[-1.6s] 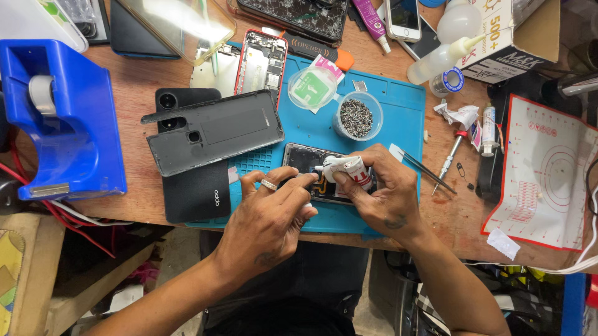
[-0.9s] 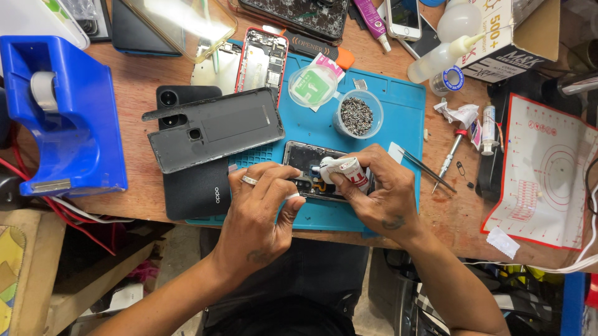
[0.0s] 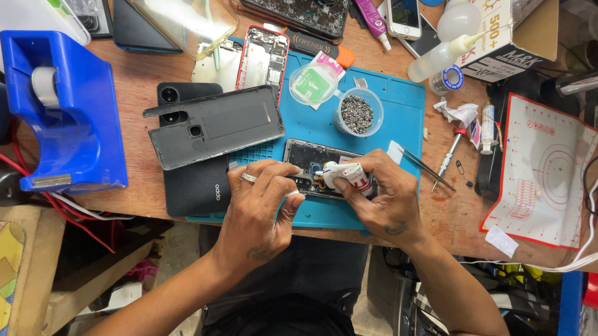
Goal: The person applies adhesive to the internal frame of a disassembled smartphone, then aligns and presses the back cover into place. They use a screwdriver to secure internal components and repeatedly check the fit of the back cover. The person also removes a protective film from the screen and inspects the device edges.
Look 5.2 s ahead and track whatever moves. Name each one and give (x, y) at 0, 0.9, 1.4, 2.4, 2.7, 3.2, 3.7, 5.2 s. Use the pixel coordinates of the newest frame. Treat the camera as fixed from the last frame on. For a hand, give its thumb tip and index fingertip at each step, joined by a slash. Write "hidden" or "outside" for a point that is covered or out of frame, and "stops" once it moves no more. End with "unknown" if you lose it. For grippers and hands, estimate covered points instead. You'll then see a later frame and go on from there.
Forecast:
white glue tube: (346, 175) (371, 170) (392, 200) (384, 210) (382, 214) (387, 213) (381, 224) (439, 124)
small white glue cap: (293, 193) (291, 190) (312, 204) (339, 221) (336, 219) (336, 223) hidden (415, 111)
left hand: (299, 197)/(294, 192) (300, 196)/(293, 184) (317, 212)/(318, 196) (349, 231)/(352, 212) (342, 227)/(346, 210) (344, 232)/(346, 215) (348, 244)/(362, 227) (291, 184)/(298, 171)
right hand: (335, 181)/(342, 170) (365, 182)/(373, 169) (404, 208)/(393, 185) (392, 219)/(389, 195) (384, 225)/(389, 199) (390, 225)/(394, 197) (373, 235)/(383, 217) (432, 119)/(449, 102)

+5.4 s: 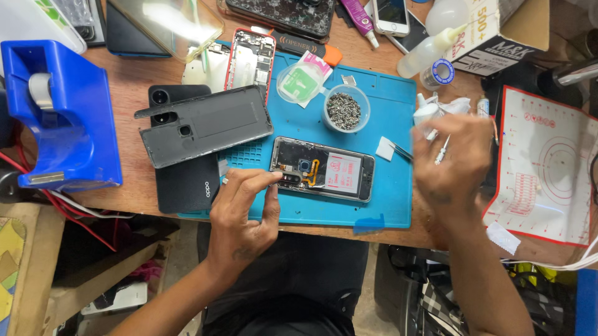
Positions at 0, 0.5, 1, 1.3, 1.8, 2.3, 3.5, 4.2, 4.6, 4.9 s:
dark phone back cover with camera slot: (206, 126) (206, 126) (206, 126) (206, 126) (206, 126) (206, 126) (341, 161) (334, 170) (326, 173) (325, 174)
left hand: (276, 187)/(275, 172) (277, 189)/(277, 178) (280, 189)/(279, 179) (279, 189)/(278, 180) (276, 190)/(274, 181) (258, 207)/(257, 203) (294, 155)/(294, 144) (262, 148)/(268, 115) (296, 197)/(297, 142) (295, 197)/(299, 143)
right hand: (407, 134)/(420, 124) (327, 180)/(317, 168) (320, 182)/(310, 168) (320, 182)/(310, 169) (321, 180)/(310, 168) (300, 160)/(292, 128) (463, 162)/(387, 162) (365, 212)/(367, 170) (356, 212)/(357, 168) (354, 212)/(355, 169)

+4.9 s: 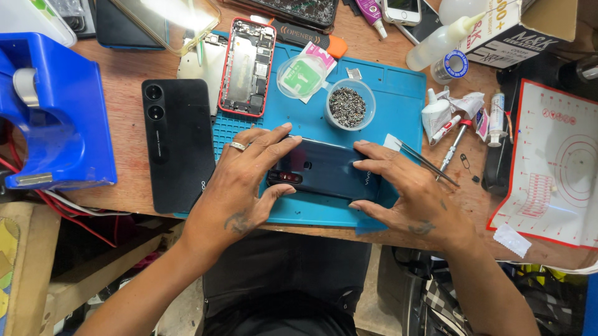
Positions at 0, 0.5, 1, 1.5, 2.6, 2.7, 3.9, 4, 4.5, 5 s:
opened smartphone with red-labelled battery: (322, 169) (322, 169) (322, 169) (322, 169) (321, 167) (320, 167) (326, 187) (325, 188) (327, 189) (336, 179)
dark phone back cover with camera slot: (324, 169) (323, 169) (322, 170) (321, 170) (322, 167) (321, 165) (326, 191) (325, 192) (327, 193) (335, 182)
left hand: (293, 192)/(297, 138) (294, 193)/(298, 141) (294, 192)/(295, 149) (295, 190)/(295, 148) (295, 176)/(294, 146) (295, 178)/(293, 140) (305, 190)/(307, 174) (303, 191)/(308, 177) (316, 187)/(306, 176) (311, 169)/(308, 148)
right hand: (354, 209)/(355, 164) (352, 210)/(352, 162) (353, 211)/(352, 165) (340, 208)/(338, 172) (328, 203)/(342, 146) (329, 205)/(341, 137) (345, 193)/(349, 179) (346, 194)/(350, 178) (342, 194)/(348, 180) (348, 176)/(352, 163)

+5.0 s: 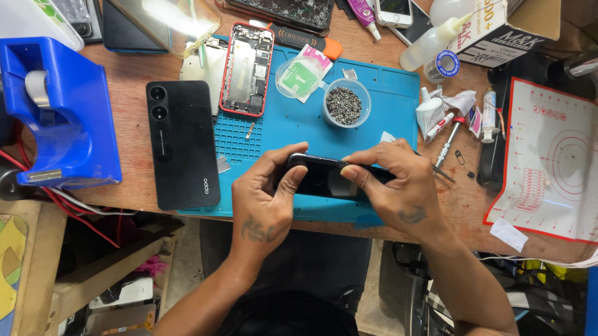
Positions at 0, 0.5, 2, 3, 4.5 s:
opened smartphone with red-labelled battery: (332, 175) (336, 193) stops
dark phone back cover with camera slot: (332, 180) (336, 194) (334, 195) (345, 208) (347, 208)
left hand: (308, 167)/(305, 147) (300, 168)/(306, 173) (304, 182)/(305, 168) (340, 188)/(338, 178) (340, 182)/(331, 177)
right hand: (344, 174)/(348, 161) (354, 175)/(344, 169) (365, 195)/(358, 190) (354, 183)/(351, 168) (354, 179)/(345, 168)

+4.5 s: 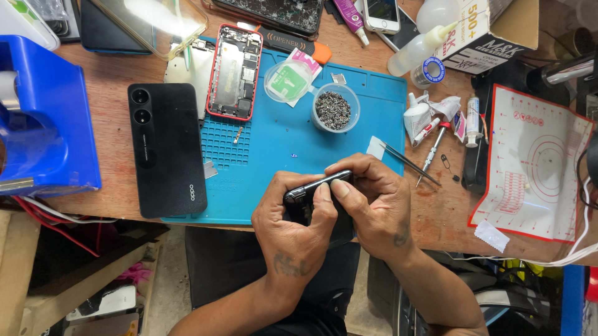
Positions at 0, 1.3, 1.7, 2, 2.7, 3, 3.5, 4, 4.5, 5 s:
opened smartphone with red-labelled battery: (322, 198) (302, 187) (299, 186) (302, 181) (306, 179) (306, 177) (313, 175) (314, 175) (321, 178) (321, 178)
dark phone back cover with camera slot: (335, 213) (301, 188) (299, 187) (302, 182) (306, 179) (306, 178) (314, 176) (314, 176) (332, 163) (335, 167)
left hand: (327, 187)/(318, 182) (281, 165)/(272, 143) (276, 166)/(265, 145) (269, 164)/(262, 149) (263, 151)/(261, 150) (278, 152)/(260, 155) (286, 148)/(268, 156) (272, 142)/(271, 152) (253, 136)/(268, 146) (260, 154)/(265, 135)
right hand: (341, 184)/(332, 173) (291, 226)/(320, 138) (299, 229)/(316, 153) (315, 220)/(316, 143) (323, 218)/(314, 153) (324, 212)/(314, 160) (332, 211)/(313, 144) (332, 211)/(311, 144) (339, 204)/(324, 144) (344, 207)/(328, 150)

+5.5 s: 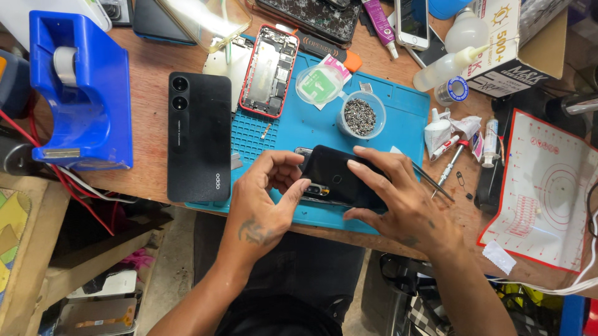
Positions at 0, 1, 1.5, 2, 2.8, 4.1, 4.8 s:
dark phone back cover with camera slot: (348, 178) (332, 230) (332, 232) (335, 230) (333, 234) stops
silver screwdriver with red cap: (451, 164) (451, 164) (451, 164) (451, 164) (451, 164) (449, 229) (375, 225)
left hand: (308, 182)/(302, 163) (283, 233)/(285, 223) (283, 239)/(294, 228) (280, 235)/(284, 230) (286, 237)/(286, 230) (311, 192)/(310, 185) (311, 214)/(307, 204)
right hand: (346, 220)/(351, 163) (351, 254)/(347, 244) (350, 255)/(345, 245) (348, 255)/(347, 244) (329, 273)/(339, 257) (451, 227)/(503, 234) (390, 236)/(433, 224)

